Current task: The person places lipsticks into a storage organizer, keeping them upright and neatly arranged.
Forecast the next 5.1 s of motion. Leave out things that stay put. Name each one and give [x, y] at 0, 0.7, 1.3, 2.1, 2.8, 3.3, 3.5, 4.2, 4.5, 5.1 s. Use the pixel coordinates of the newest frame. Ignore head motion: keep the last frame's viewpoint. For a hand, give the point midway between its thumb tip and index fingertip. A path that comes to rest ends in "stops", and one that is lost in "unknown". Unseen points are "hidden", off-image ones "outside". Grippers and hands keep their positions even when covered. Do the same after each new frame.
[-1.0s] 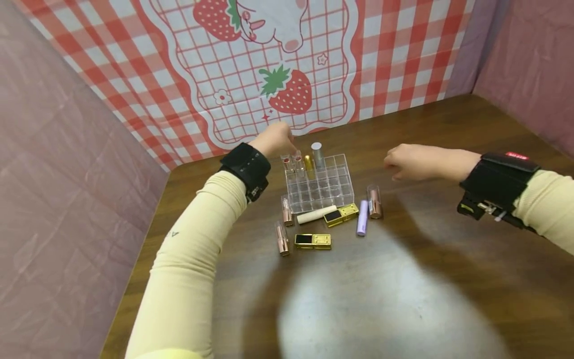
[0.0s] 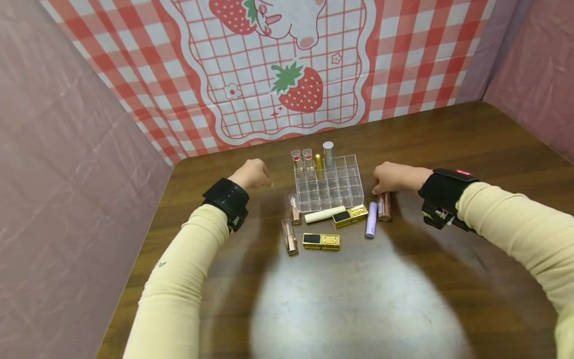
rose-gold lipstick with clear cap: [385, 206] [387, 207] [390, 177] [346, 145] [339, 153] stops
left hand: [275, 185] [275, 189] [273, 192] [271, 197] [270, 198] [270, 200] [270, 200] [273, 199] [279, 198] [294, 197]
right hand: [380, 191] [380, 195] [384, 163] [346, 136] [339, 143] [339, 148] [339, 149] [338, 143] [342, 144] [362, 140]

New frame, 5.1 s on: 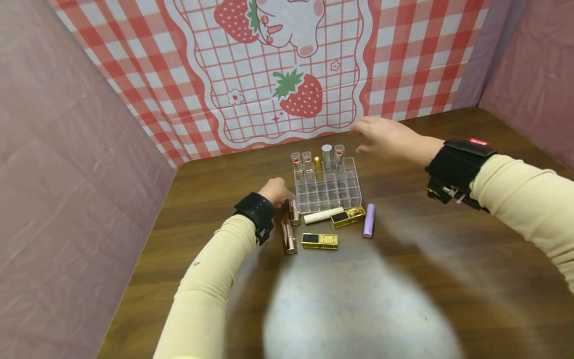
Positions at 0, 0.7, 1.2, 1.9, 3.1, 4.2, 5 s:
rose-gold lipstick with clear cap: [293, 210] [294, 212] [293, 212] [286, 178] [349, 146] [351, 160] [349, 155]
left hand: [294, 198] [297, 200] [297, 200] [288, 169] [353, 132] [355, 155] [345, 128]
right hand: [359, 143] [364, 142] [369, 140] [375, 139] [389, 146] [400, 153] [397, 154]

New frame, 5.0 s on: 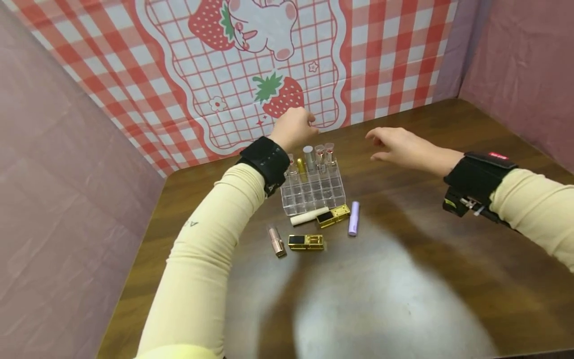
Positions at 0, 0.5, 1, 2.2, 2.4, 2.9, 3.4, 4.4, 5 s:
lavender lipstick tube: [353, 218] [353, 218] [353, 218] [350, 217] [349, 216] [357, 204] [375, 178] [345, 155] [332, 162]
left hand: [322, 128] [290, 126] [240, 154] [237, 194] [238, 195] [240, 197] [242, 197] [237, 200] [238, 200]
right hand: [374, 150] [372, 158] [365, 191] [357, 208] [357, 208] [367, 196] [387, 171] [353, 148] [337, 155]

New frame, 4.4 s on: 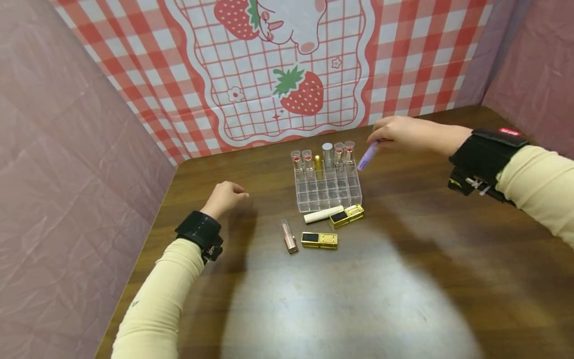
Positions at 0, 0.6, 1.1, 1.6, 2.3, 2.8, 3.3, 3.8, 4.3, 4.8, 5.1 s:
rose-gold lipstick with clear cap: [289, 236] [289, 236] [289, 236] [289, 236] [289, 236] [289, 236] [288, 235] [291, 237] [272, 205] [292, 161] [319, 158]
lavender lipstick tube: [368, 156] [353, 162] [349, 167] stops
left hand: [253, 194] [253, 194] [254, 195] [253, 195] [258, 200] [285, 214] [291, 222] [295, 223] [278, 189] [300, 149] [325, 143]
right hand: [377, 149] [359, 156] [352, 162] [350, 167] [358, 144] [368, 149] [387, 155] [396, 160] [399, 161] [400, 163] [403, 165]

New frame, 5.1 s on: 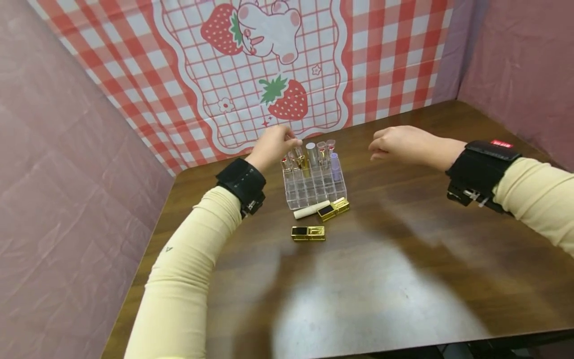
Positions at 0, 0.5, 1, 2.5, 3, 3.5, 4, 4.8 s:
rose-gold lipstick with clear cap: [300, 157] [322, 158] [325, 162] stops
left hand: [304, 143] [329, 145] [336, 149] [334, 159] [331, 153] [310, 148] [270, 165] [246, 196]
right hand: [376, 158] [381, 162] [385, 165] [383, 170] [384, 168] [378, 170] [360, 183] [325, 210]

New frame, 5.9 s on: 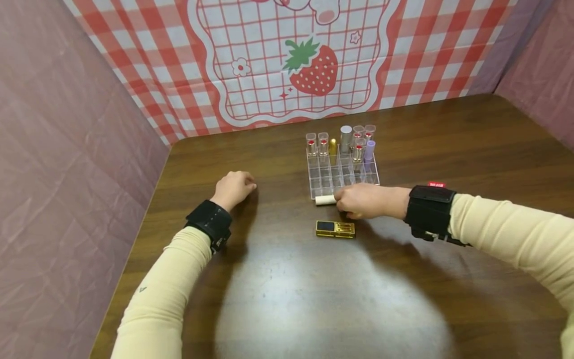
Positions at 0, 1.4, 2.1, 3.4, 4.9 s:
square gold and black lipstick: [348, 213] [362, 159] [349, 147] [347, 157] [350, 152]
right hand: [355, 213] [357, 153] [352, 140] [349, 151] [363, 130]

